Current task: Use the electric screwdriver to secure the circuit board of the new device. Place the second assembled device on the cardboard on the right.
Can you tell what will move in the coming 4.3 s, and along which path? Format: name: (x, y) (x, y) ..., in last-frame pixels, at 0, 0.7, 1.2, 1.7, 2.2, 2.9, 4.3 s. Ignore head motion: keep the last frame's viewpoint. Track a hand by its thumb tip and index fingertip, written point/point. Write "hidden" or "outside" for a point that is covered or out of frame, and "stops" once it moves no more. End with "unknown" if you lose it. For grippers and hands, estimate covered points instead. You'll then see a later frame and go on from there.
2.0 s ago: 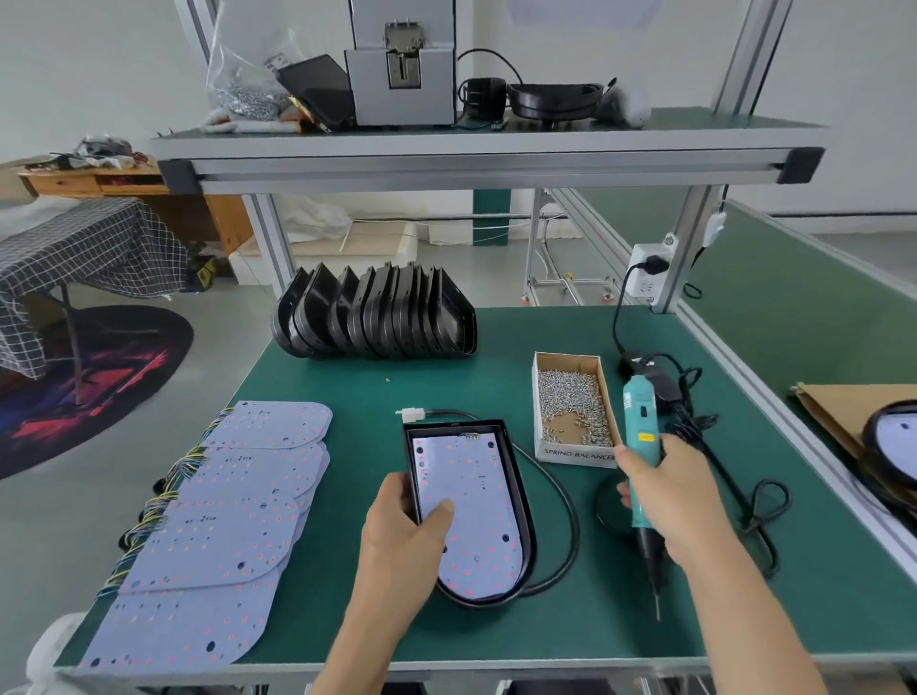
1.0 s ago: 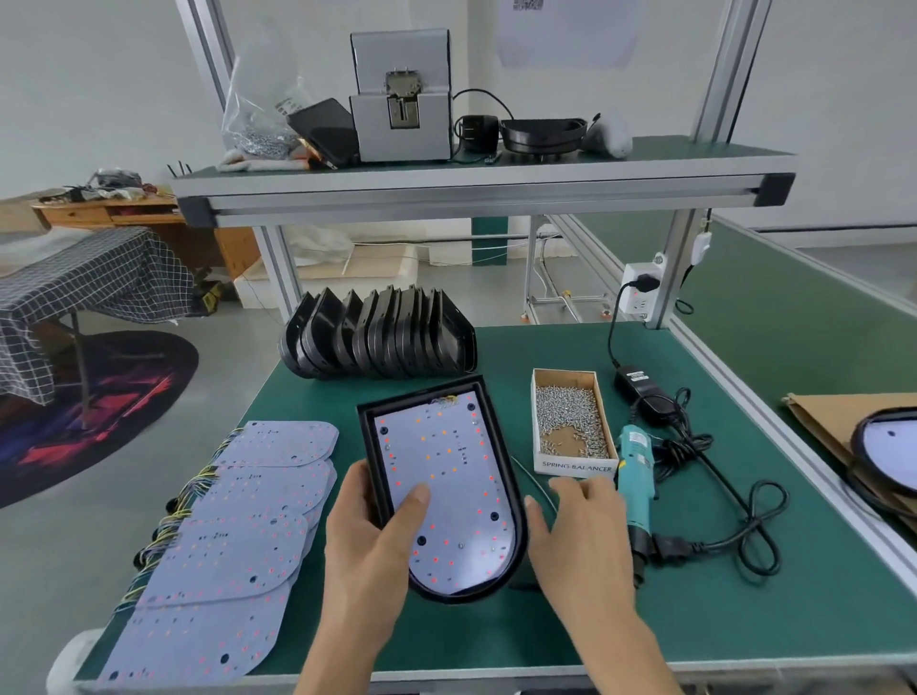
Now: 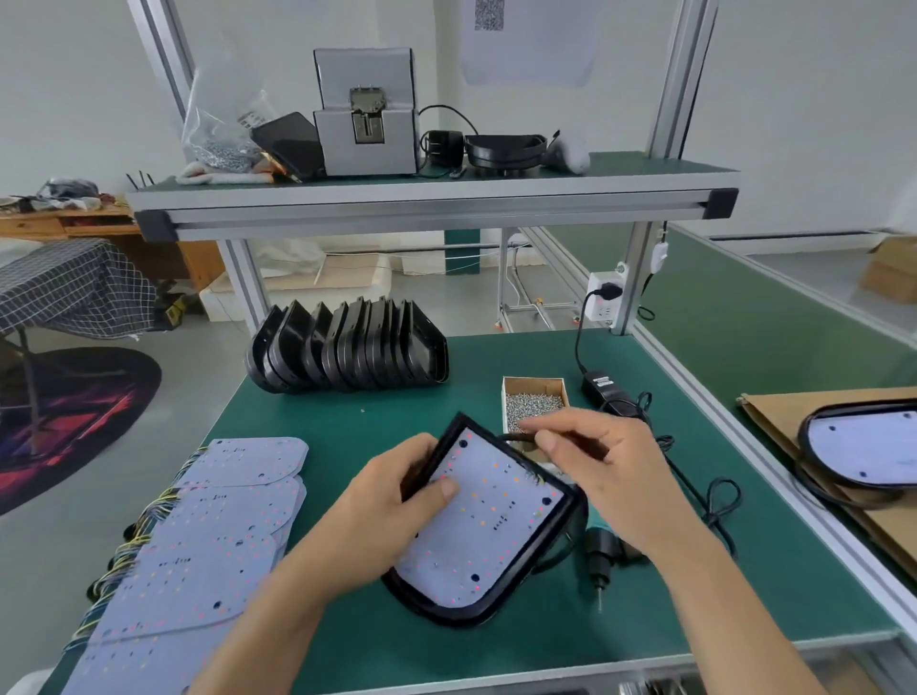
assembled black device with LED board: (483, 520) (733, 511) outside outside outside outside hidden
left hand: (457, 479)/(445, 483) (679, 508)/(686, 481) (915, 463)/(903, 439) (859, 569)/(859, 542) (797, 570)/(806, 538) (441, 503)/(454, 497) (398, 535)/(386, 565)
right hand: (534, 437)/(520, 422) (730, 492)/(703, 461) outside/(904, 443) outside outside (778, 413)/(773, 407) (426, 369)/(430, 374)

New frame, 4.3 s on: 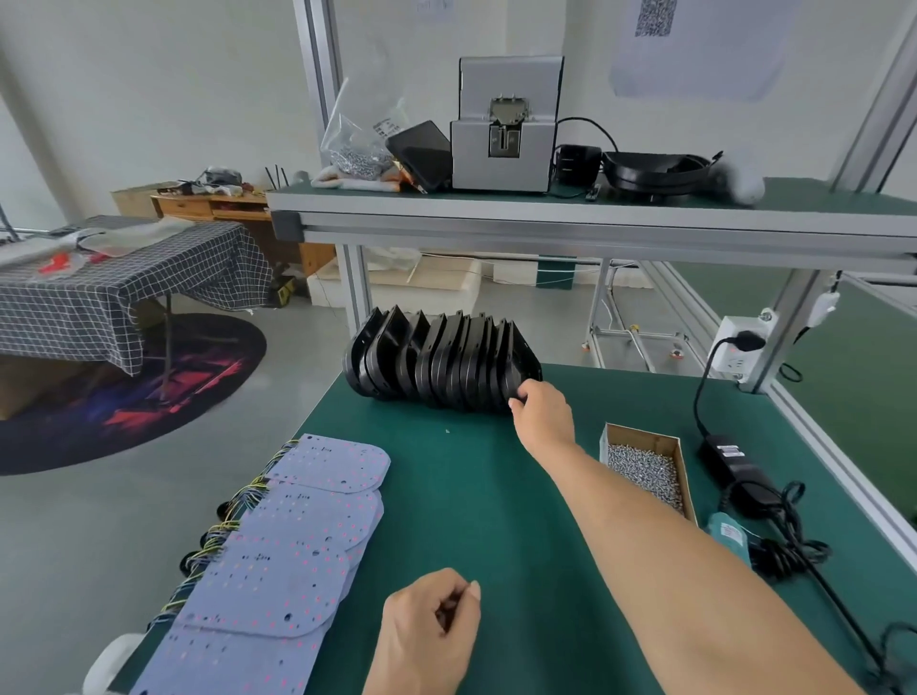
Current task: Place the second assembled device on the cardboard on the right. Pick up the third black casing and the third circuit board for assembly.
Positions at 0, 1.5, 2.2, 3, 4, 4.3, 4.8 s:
black plastic casing: (524, 368) (519, 566) stops
white LED circuit board with cable: (265, 585) (265, 585) (258, 578) (87, 543) (583, 530) (624, 576) (609, 611)
left hand: (472, 589)/(458, 624) (381, 573)/(389, 596) (223, 664)/(194, 609) (123, 543)/(95, 537) (237, 403)/(263, 427) (485, 425)/(504, 444) (521, 442)/(532, 463)
right hand: (518, 399)/(522, 405) (392, 544)/(394, 539) (220, 630)/(271, 546) (65, 577)/(156, 484) (572, 485)/(593, 443) (584, 550)/(646, 551) (570, 533)/(613, 506)

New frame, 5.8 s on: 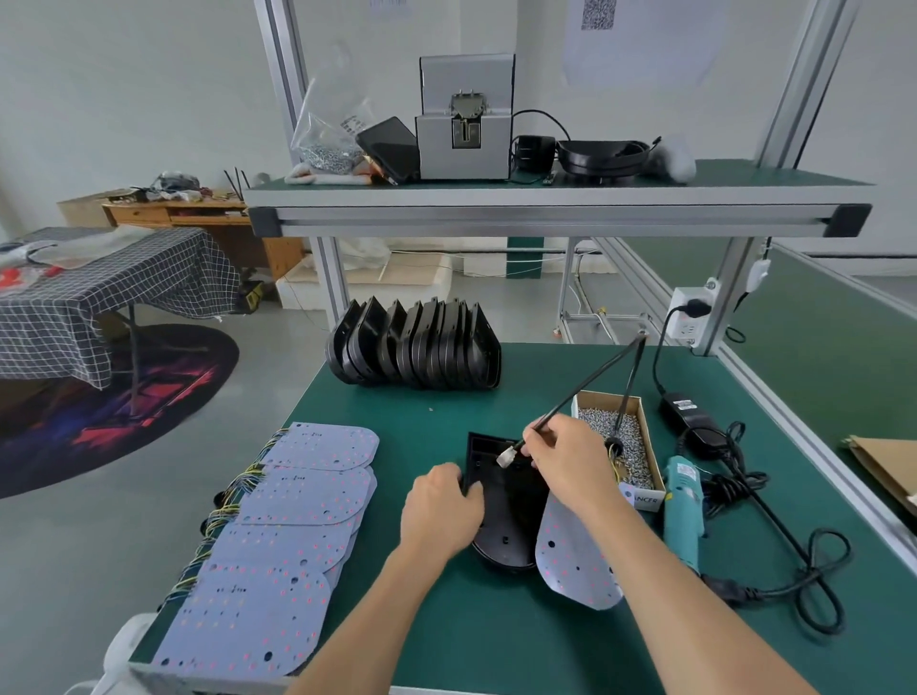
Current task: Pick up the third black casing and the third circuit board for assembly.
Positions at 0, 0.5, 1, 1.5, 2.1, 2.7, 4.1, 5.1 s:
black plastic casing: (506, 502) (496, 480) (498, 467) (496, 472) (563, 320) (516, 372) (451, 405) (508, 428)
white LED circuit board with cable: (577, 547) (575, 565) (577, 566) (585, 559) (585, 559) (585, 559) (654, 485) (579, 520)
left hand: (475, 483)/(457, 500) (462, 459)/(450, 469) (471, 451)/(462, 458) (470, 460)/(487, 428) (440, 536)/(419, 528) (450, 351)/(484, 342) (432, 372)/(441, 371) (493, 392)/(496, 364)
right hand: (530, 430)/(527, 442) (519, 408)/(511, 418) (504, 432)/(533, 417) (521, 462)/(501, 474) (600, 293)/(569, 314) (549, 327)/(560, 377) (575, 363)/(583, 333) (500, 360)/(500, 351)

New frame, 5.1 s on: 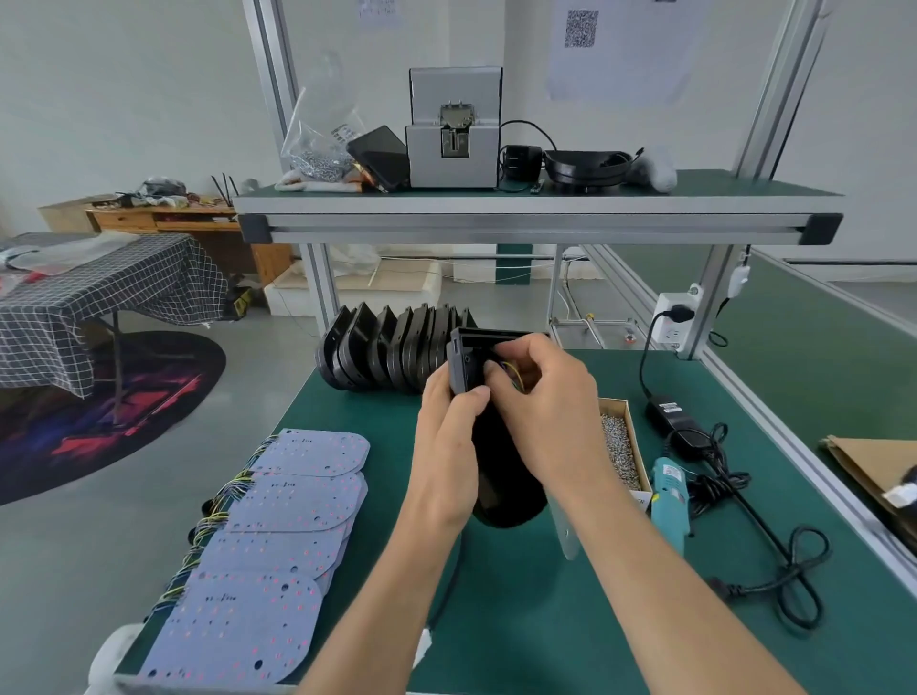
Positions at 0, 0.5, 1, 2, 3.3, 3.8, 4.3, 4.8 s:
black plastic casing: (497, 430) (502, 440) (509, 426) (522, 437) (508, 437) (514, 457) (504, 451) (515, 461)
white LED circuit board with cable: (565, 516) (545, 517) (585, 497) (600, 506) (575, 492) (601, 528) (549, 503) (541, 492)
left hand: (482, 395)/(486, 368) (498, 406)/(510, 382) (494, 402)/(509, 387) (492, 410)/(500, 420) (471, 398)/(479, 429) (484, 419)/(482, 434) (475, 416)/(482, 446) (476, 414)/(481, 456)
right hand: (489, 364)/(489, 356) (495, 379)/(503, 386) (502, 366)/(492, 352) (517, 376)/(505, 366) (516, 478)/(531, 419) (547, 438)/(523, 412) (552, 425)/(538, 383) (557, 391)/(541, 372)

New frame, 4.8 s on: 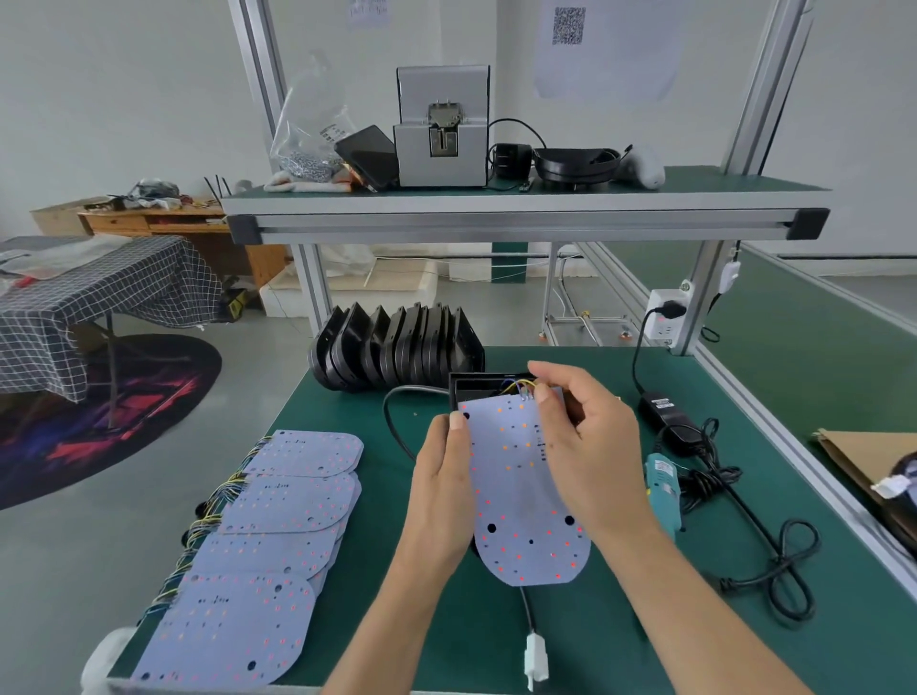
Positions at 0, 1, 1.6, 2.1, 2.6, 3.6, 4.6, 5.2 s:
black plastic casing: (504, 459) (527, 486) (520, 470) (529, 492) (530, 504) (526, 510) (536, 543) (541, 532)
white LED circuit board with cable: (521, 489) (524, 486) (518, 470) (528, 491) (524, 504) (526, 510) (534, 543) (535, 531)
left hand: (464, 413)/(470, 454) (475, 415)/(486, 454) (465, 404)/(475, 453) (486, 443)/(493, 412) (466, 410)/(491, 413) (496, 427)/(499, 416) (511, 474)/(533, 459) (505, 450)/(532, 444)
right hand: (545, 388)/(530, 370) (517, 395)/(526, 374) (550, 425)/(539, 411) (561, 436)/(540, 421) (554, 463)/(547, 442) (555, 426)/(572, 482) (554, 434)/(542, 478) (545, 438)/(538, 447)

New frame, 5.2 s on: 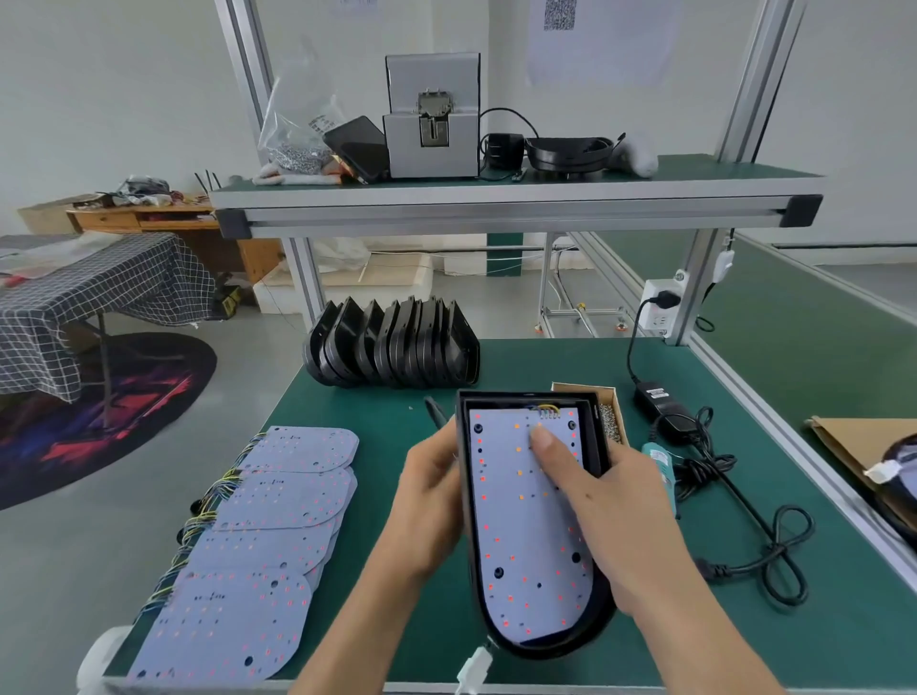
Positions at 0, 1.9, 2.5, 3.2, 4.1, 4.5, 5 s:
black plastic casing: (536, 522) (643, 542) (548, 508) (579, 545) (586, 557) (575, 540) (566, 568)
left hand: (499, 441)/(526, 434) (547, 428)/(546, 394) (535, 413)/(543, 398) (555, 418)/(559, 410) (567, 417)/(572, 411) (561, 416)/(572, 410) (556, 416)/(562, 413)
right hand: (539, 428)/(532, 437) (689, 624)/(667, 666) (684, 401)/(605, 391) (553, 459)/(553, 473) (574, 477)/(557, 464) (548, 464)/(544, 472) (541, 475)/(536, 475)

